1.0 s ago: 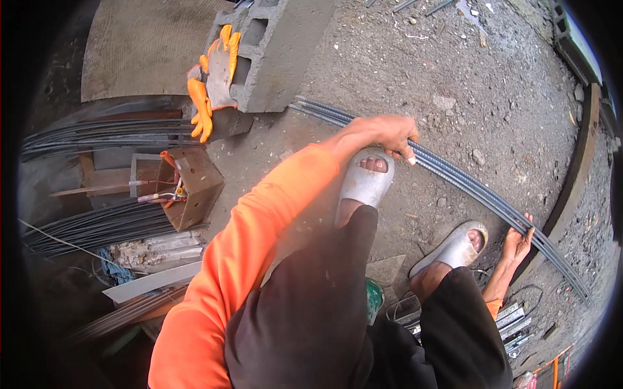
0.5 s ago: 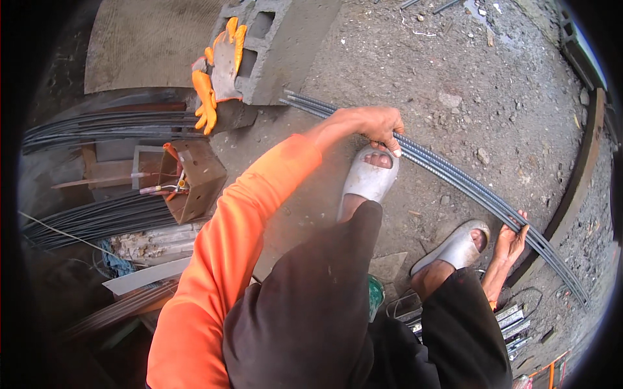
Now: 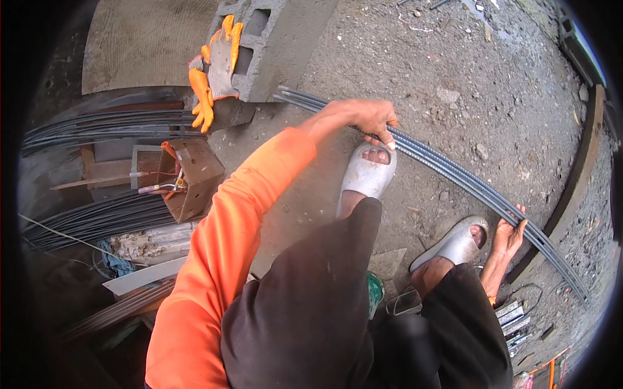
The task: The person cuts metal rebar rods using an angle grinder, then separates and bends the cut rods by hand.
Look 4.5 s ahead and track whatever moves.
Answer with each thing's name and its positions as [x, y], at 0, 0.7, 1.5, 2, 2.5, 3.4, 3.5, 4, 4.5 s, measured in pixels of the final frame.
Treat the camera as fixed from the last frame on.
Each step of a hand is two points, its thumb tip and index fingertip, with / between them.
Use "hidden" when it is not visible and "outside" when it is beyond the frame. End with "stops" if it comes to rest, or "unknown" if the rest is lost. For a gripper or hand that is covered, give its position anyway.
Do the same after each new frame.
bundle of cut steel rebar rods: [459, 176] [457, 172] [454, 170] [451, 168] [447, 164] [442, 160] [442, 160] [452, 168] [450, 169]
left hand: [391, 150]/[381, 141] [384, 141]/[376, 134] [382, 133]/[375, 125] [374, 133]/[376, 121] [362, 127]/[366, 115] [362, 124]/[354, 117] [361, 124]/[352, 118] [353, 120]/[337, 112] [365, 125]/[347, 116]
right hand: [524, 220]/[521, 207] [524, 217]/[519, 203] [524, 214]/[518, 203] [514, 213]/[511, 208] [507, 209]/[504, 206] [512, 210]/[508, 206] [512, 211]/[508, 206] [507, 208]/[504, 206] [515, 216]/[515, 213]

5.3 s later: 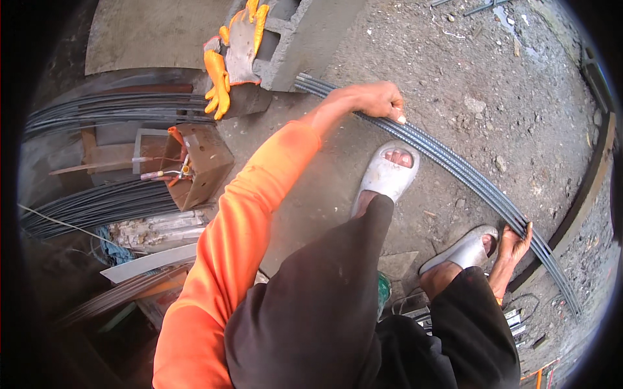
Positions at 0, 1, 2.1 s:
bundle of cut steel rebar rods: [464, 172] [511, 216] [529, 273]
left hand: [401, 123]/[393, 117] [360, 117]/[363, 104] [341, 140]/[333, 106]
right hand: [530, 225]/[528, 219] [526, 249]/[538, 237] [549, 325]/[550, 288]

